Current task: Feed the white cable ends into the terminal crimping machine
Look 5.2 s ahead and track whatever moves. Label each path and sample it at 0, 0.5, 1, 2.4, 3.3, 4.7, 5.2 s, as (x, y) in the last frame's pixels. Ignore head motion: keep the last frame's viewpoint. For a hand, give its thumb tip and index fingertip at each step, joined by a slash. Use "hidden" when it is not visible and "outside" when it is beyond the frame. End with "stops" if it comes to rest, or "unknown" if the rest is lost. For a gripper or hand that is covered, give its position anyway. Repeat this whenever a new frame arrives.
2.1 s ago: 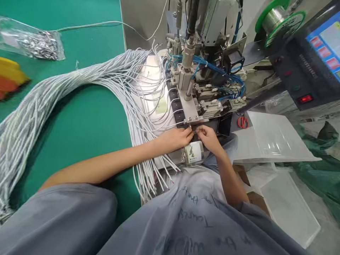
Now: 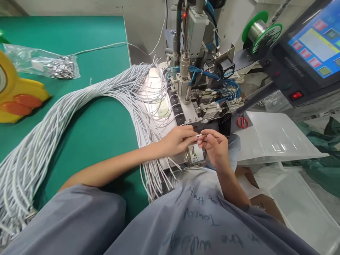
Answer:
white cable: (198, 136) (196, 133) (194, 133) (195, 134) (194, 133) (188, 136) (186, 125)
left hand: (199, 138)/(197, 145) (195, 135)/(198, 138) (194, 134)/(194, 136) (194, 135)/(197, 138) (185, 138)/(191, 135) (177, 138)/(177, 144) (182, 130)/(178, 136)
right hand: (205, 134)/(201, 133) (198, 132)/(197, 134) (197, 131)/(195, 138) (196, 132)/(193, 132) (197, 132)/(197, 135) (201, 130)/(201, 134) (166, 152)/(167, 153)

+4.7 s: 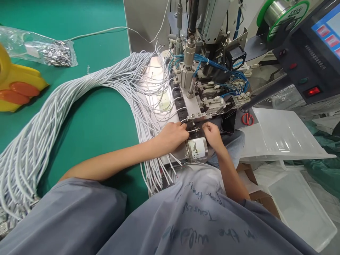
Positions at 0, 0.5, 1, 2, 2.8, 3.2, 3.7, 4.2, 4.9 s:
white cable: (190, 131) (188, 120) (182, 119) stops
white cable: hidden (170, 147) (192, 144) (198, 125) (199, 126) (196, 127) stops
left hand: (179, 133)/(178, 139) (184, 125)/(180, 130) (204, 143)/(208, 140) (189, 127)/(194, 130) (193, 127)/(195, 128) (186, 131)/(189, 131) (185, 132)/(195, 129) (187, 133)/(194, 130) (188, 133)/(194, 130)
right hand: (203, 125)/(203, 130) (166, 147)/(168, 148) (182, 145)/(178, 146) (200, 126)/(197, 126) (200, 128)/(198, 130) (203, 126)/(200, 126) (200, 127)/(199, 129) stops

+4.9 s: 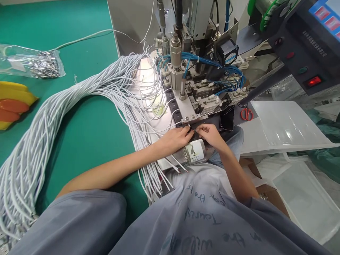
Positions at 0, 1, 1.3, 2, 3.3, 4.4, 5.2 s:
white cable: (193, 130) (186, 132) (181, 125) hidden hidden (177, 123) (177, 123)
white cable: hidden hidden (177, 161) (196, 133) (194, 132) stops
left hand: (185, 136)/(191, 132) (175, 135)/(175, 138) (175, 130)/(175, 132) (192, 135)/(195, 138) (194, 135)/(197, 136) (183, 135)/(187, 133) (184, 136)/(191, 131)
right hand: (195, 129)/(196, 132) (207, 126)/(205, 132) (185, 168)/(182, 162) (196, 133)/(195, 133) (196, 130)/(194, 130) (198, 129)/(196, 130) (197, 130)/(196, 133)

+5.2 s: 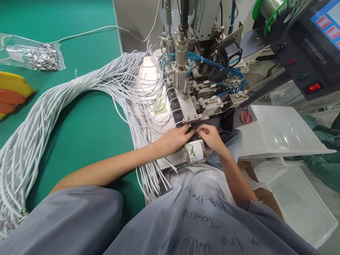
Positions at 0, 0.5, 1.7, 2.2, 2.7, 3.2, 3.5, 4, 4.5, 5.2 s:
white cable: (194, 131) (194, 130) (192, 130) (192, 129) (192, 129) (192, 130) (188, 132) (188, 132) (178, 126) (176, 127)
white cable: hidden hidden hidden hidden hidden hidden hidden hidden (169, 163) (189, 151)
left hand: (184, 136)/(191, 131) (186, 135)/(191, 132) (187, 135)/(190, 134) (186, 136)/(191, 133) (186, 136)/(191, 133) (186, 136)/(190, 134) (177, 137)/(177, 141) (176, 137)/(175, 141) (170, 130)/(174, 128) (200, 149)/(199, 143)
right hand: (197, 131)/(196, 133) (196, 129)/(197, 132) (196, 128)/(197, 132) (196, 128)/(197, 132) (195, 128)/(197, 132) (196, 127)/(199, 135) (196, 127)/(198, 134) (197, 126)/(198, 133) (176, 168)/(174, 163) (187, 156)/(184, 155)

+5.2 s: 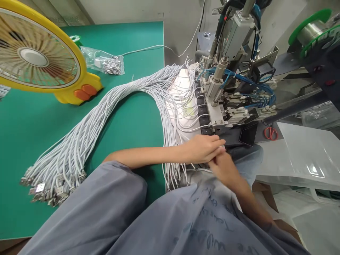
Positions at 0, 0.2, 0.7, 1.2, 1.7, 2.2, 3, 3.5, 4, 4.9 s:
white cable: (211, 150) (219, 136) (220, 130) (218, 131) (220, 132) (216, 133) (216, 134) (215, 134) (212, 135) hidden
white cable: hidden hidden (204, 160) (204, 160) (204, 160) (204, 160) (204, 160) (204, 160) (204, 160) (213, 150)
left hand: (224, 149)/(222, 144) (216, 137)/(216, 136) (217, 132)/(218, 134) (216, 132)/(218, 134) (211, 128)/(216, 133) (209, 135)/(208, 137) (205, 136)/(214, 135) (209, 137)/(212, 135) (201, 138)/(198, 141) (225, 149)/(228, 147)
right hand: (208, 154)/(205, 154) (221, 137)/(223, 134) (222, 130)/(220, 130) (222, 130)/(217, 135) (222, 133)/(221, 137) (221, 133)/(217, 135) (219, 134)/(219, 137) (218, 131)/(218, 134) (218, 130)/(219, 137) (199, 154)/(194, 153)

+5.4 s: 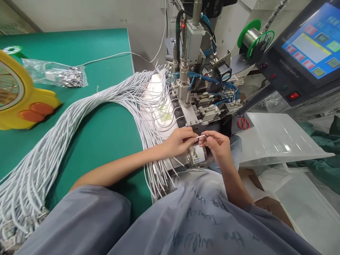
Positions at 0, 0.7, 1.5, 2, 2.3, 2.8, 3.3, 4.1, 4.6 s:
white cable: (200, 137) (198, 138) (198, 137) (196, 134) (196, 135) (196, 136) (196, 135) (192, 137) (187, 130)
left hand: (197, 138)/(199, 142) (197, 139)/(197, 143) (192, 135)/(195, 138) (187, 139)/(190, 138) (184, 140)/(193, 135) (187, 140)/(193, 136) (187, 139)/(194, 135) (180, 142)/(181, 145) (182, 136)/(182, 139)
right hand: (204, 138)/(200, 135) (201, 137)/(198, 140) (200, 137)/(199, 142) (202, 133)/(199, 134) (198, 134)/(198, 136) (198, 134)/(198, 137) (196, 133)/(198, 135) (198, 131)/(201, 137) (171, 157)/(171, 157)

